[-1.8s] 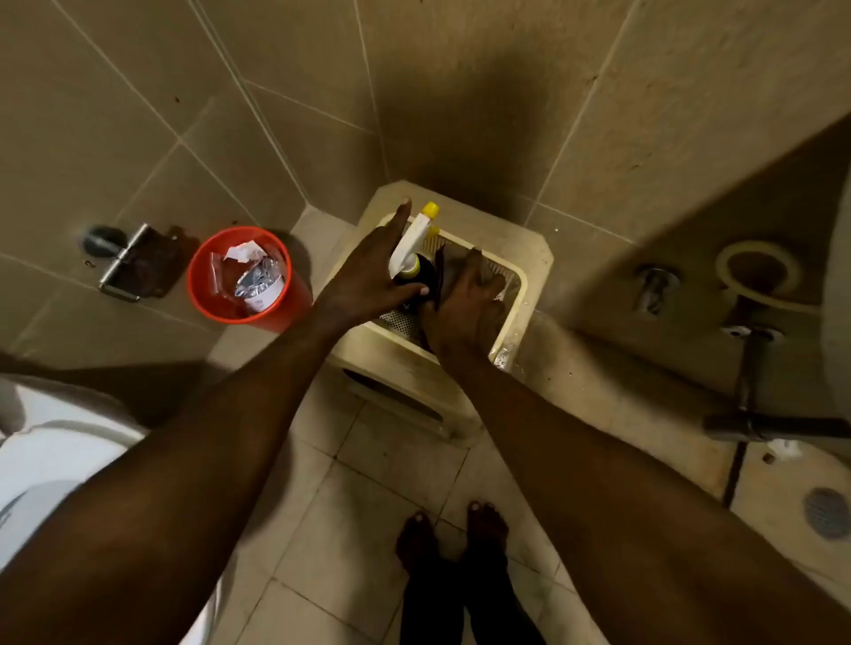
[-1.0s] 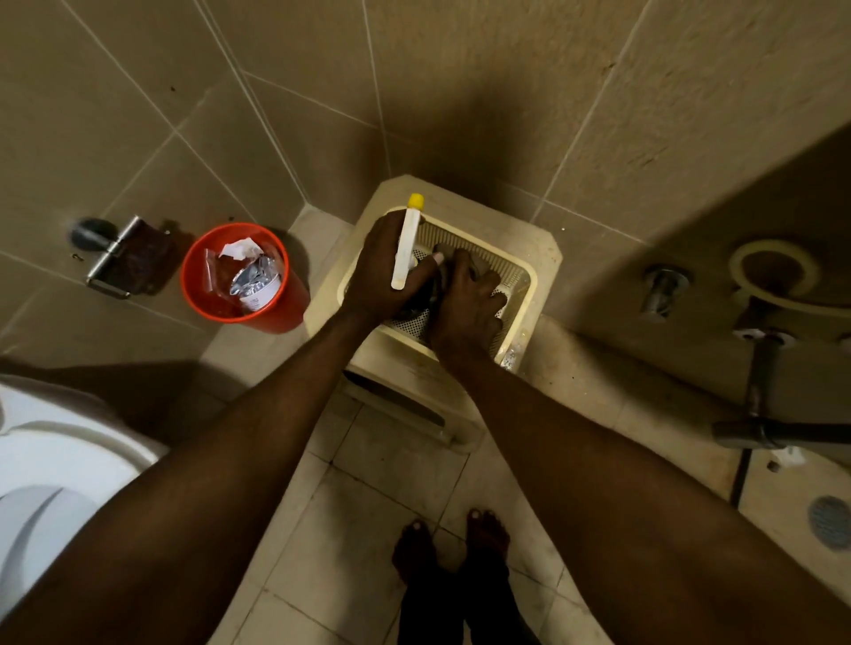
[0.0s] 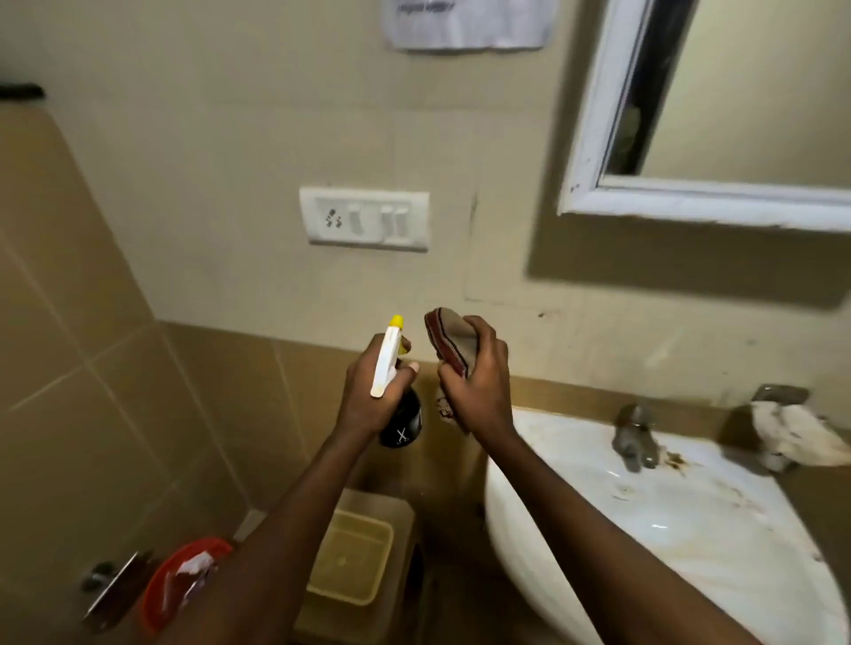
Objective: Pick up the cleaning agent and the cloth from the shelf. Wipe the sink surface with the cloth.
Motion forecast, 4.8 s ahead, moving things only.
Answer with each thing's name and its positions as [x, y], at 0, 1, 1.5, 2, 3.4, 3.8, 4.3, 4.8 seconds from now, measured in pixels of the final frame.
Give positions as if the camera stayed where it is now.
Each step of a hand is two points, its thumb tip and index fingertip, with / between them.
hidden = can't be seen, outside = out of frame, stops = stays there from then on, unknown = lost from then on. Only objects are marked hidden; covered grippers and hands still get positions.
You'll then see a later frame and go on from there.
black spray bottle with white and yellow nozzle: [396, 398] [797, 467] [729, 574] [710, 553] [681, 561] [697, 564] [698, 574] [705, 585]
brown striped cloth: [452, 348] outside [823, 429] [792, 452] [709, 457] [701, 452] [759, 501] [774, 519]
left hand: [411, 366]/[408, 352] [832, 434]/[821, 417] [745, 535]/[730, 542] [707, 508]/[711, 513] [706, 534]/[702, 537] [725, 541]/[714, 544] [741, 558]/[724, 555] [753, 580]/[741, 571]
right hand: [445, 367]/[465, 316] outside [820, 442]/[829, 399] [784, 467]/[796, 421] [709, 461]/[688, 456] [707, 453]/[683, 452] [753, 505]/[742, 500] [781, 524]/[763, 519]

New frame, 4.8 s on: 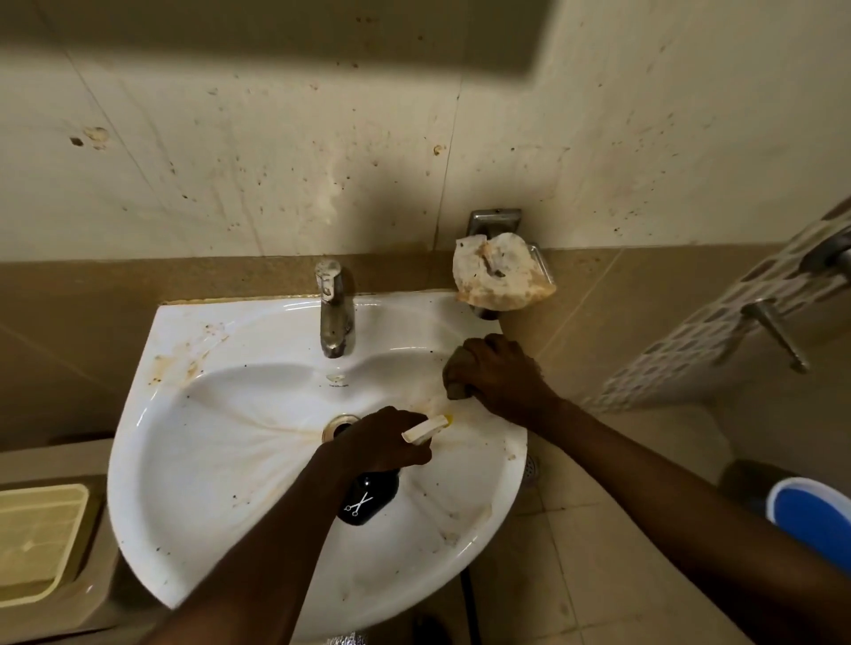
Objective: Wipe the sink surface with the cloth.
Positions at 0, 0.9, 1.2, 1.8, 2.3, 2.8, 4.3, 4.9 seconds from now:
black spray bottle with white and yellow nozzle: [378, 479] [359, 505] [371, 501] [374, 528] [329, 532] [332, 527] [270, 572] [236, 597]
brown striped cloth: [471, 372] [490, 430] [472, 373] [482, 394] [482, 418] [484, 404] [404, 541] [439, 490]
left hand: [431, 453]/[417, 450] [414, 478]/[409, 472] [429, 478]/[424, 472] [435, 506]/[428, 507] [396, 515]/[386, 511] [392, 507]/[386, 506] [341, 552]/[329, 557] [317, 582]/[305, 578]
right hand: [473, 378]/[464, 374] [489, 437]/[478, 431] [474, 387]/[464, 369] [487, 415]/[484, 396] [478, 436]/[485, 433] [465, 420]/[473, 422] [394, 554]/[410, 560] [418, 489]/[434, 480]

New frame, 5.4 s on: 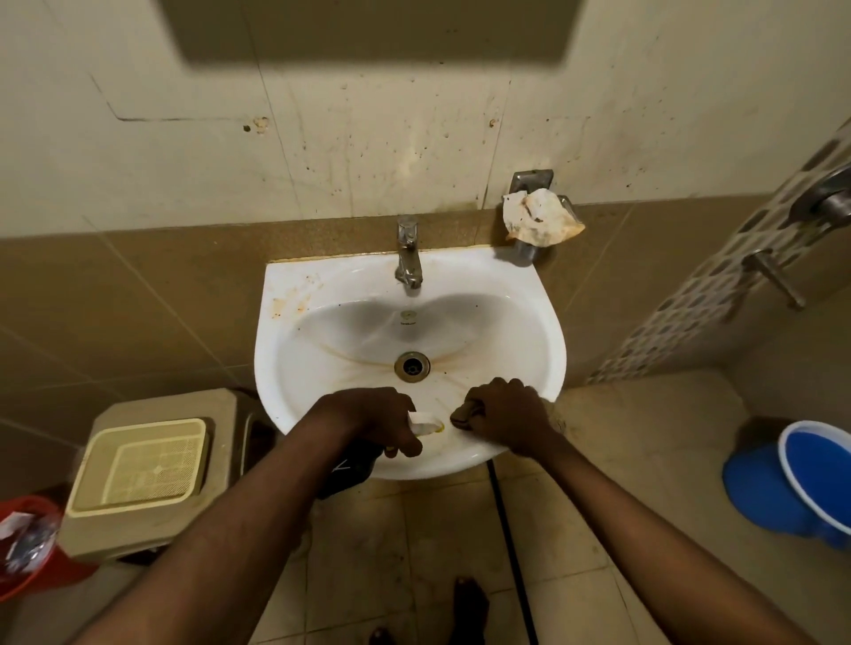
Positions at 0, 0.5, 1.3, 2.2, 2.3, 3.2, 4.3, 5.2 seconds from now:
black spray bottle with white and yellow nozzle: [356, 461] [327, 511] [204, 511] [166, 436] [157, 424] [161, 337] [189, 278] [258, 258]
brown striped cloth: [479, 414] [496, 423] [341, 449] [294, 445] [261, 401] [258, 376] [276, 338] [313, 314]
left hand: [418, 447]/[412, 436] [387, 488]/[376, 471] [268, 470]/[268, 462] [232, 404]/[231, 396] [224, 392]/[219, 389] [222, 322]/[224, 323] [248, 271]/[231, 277] [315, 261]/[303, 250]
right hand: [468, 411]/[468, 407] [503, 427]/[489, 419] [346, 471]/[331, 445] [285, 461]/[280, 430] [243, 411]/[255, 392] [244, 383]/[245, 359] [248, 303]/[257, 311] [292, 288]/[301, 294]

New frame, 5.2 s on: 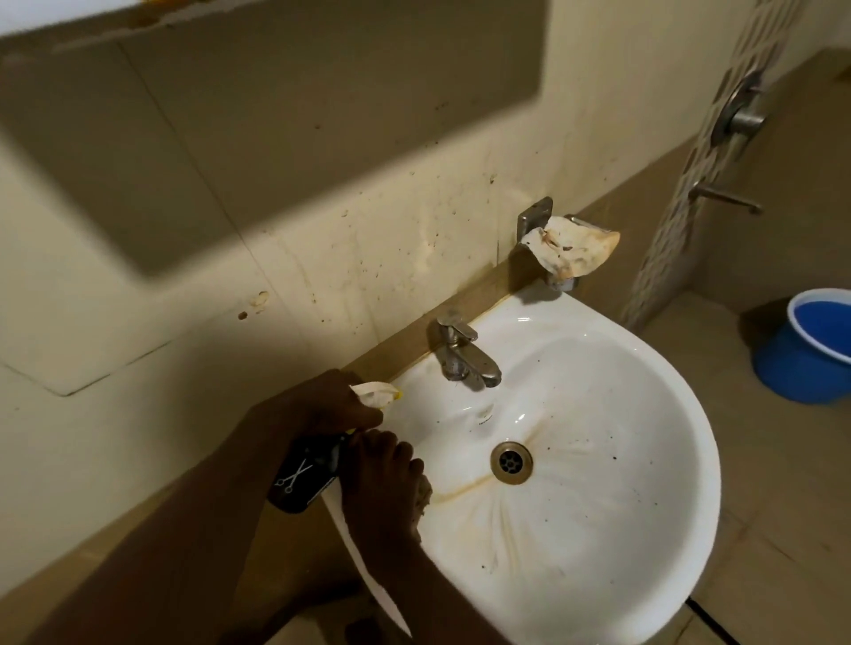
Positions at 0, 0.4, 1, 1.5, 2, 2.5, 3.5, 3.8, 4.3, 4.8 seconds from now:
black spray bottle with white and yellow nozzle: [316, 457] [299, 464] [303, 492] [238, 574] [264, 573] [278, 580] outside outside outside outside
brown striped cloth: [395, 476] [430, 414] [433, 391] [388, 441] [373, 509] [418, 414] [420, 535] [425, 538] [571, 554] [482, 558]
left hand: [380, 419]/[365, 416] [361, 416]/[353, 421] [359, 438]/[352, 452] [305, 515]/[295, 534] [327, 505]/[319, 530] [334, 507]/[326, 529] [437, 612]/outside outside [540, 632]/outside outside
right hand: [358, 462]/[363, 460] [395, 391]/[407, 385] [396, 390]/[401, 373] [348, 468]/[357, 432] [349, 528]/[351, 501] [390, 418]/[393, 398] [402, 546]/[382, 539] [416, 544]/[390, 538] [569, 578]/[546, 588] [481, 580]/[443, 585]

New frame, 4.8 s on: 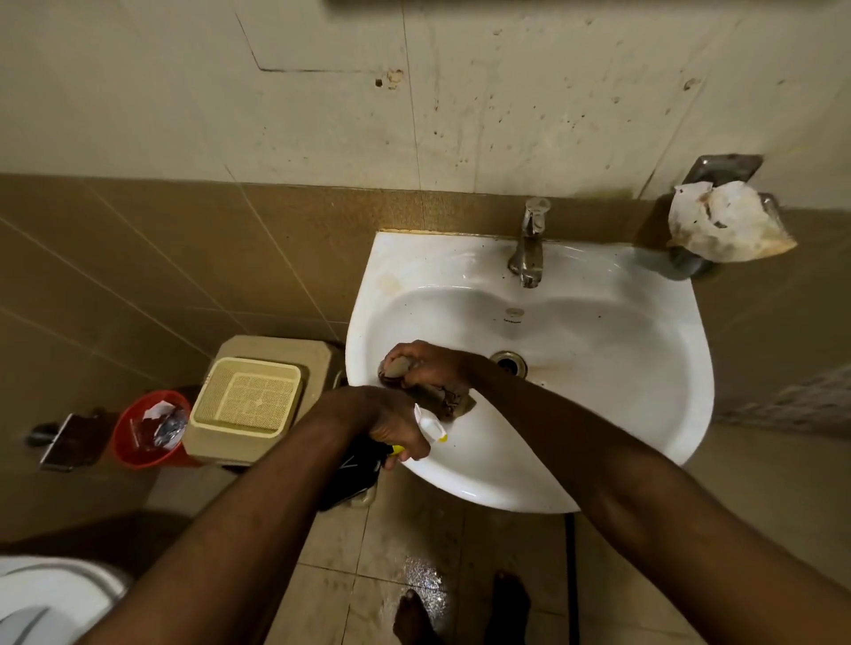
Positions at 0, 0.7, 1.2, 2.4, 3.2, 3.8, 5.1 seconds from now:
black spray bottle with white and yellow nozzle: [364, 463] [445, 439] [484, 444] [497, 404] [489, 387] [445, 376] [425, 351]
brown striped cloth: [420, 383] [588, 450] [626, 401] [661, 389] [654, 327] [632, 350] [588, 357]
left hand: [416, 459]/[402, 465] [491, 449]/[478, 440] [540, 475]/[537, 451] [563, 401]/[545, 391] [555, 383]/[531, 380] [499, 396]/[492, 385] [488, 349]/[472, 342]
right hand: [407, 389]/[387, 374] [570, 472]/[551, 464] [584, 410]/[584, 397] [656, 431]/[660, 407] [611, 352]/[614, 341] [591, 387]/[580, 379] [540, 348]/[544, 343]

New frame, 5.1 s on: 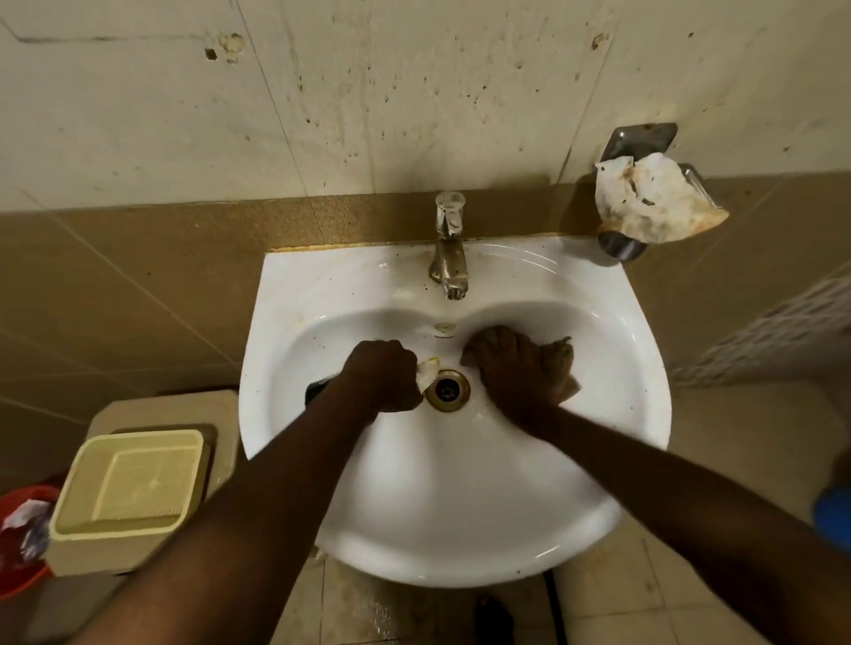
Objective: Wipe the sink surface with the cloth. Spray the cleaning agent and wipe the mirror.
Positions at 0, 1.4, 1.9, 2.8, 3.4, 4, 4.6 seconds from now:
black spray bottle with white and yellow nozzle: [346, 391] [333, 375] [304, 379] [250, 360] [280, 400] [435, 361] hidden
brown striped cloth: [532, 362] [516, 317] [470, 329] [403, 380] [553, 379] [554, 282] hidden
left hand: [422, 376]/[402, 369] [407, 359]/[390, 349] [386, 356]/[363, 354] [331, 356]/[322, 338] [361, 392]/[343, 384] [551, 294]/[558, 240] unknown
right hand: [480, 361]/[483, 353] [474, 320]/[463, 308] [428, 356]/[430, 351] [366, 364]/[366, 345] [491, 386]/[484, 373] [510, 284]/[547, 204] unknown

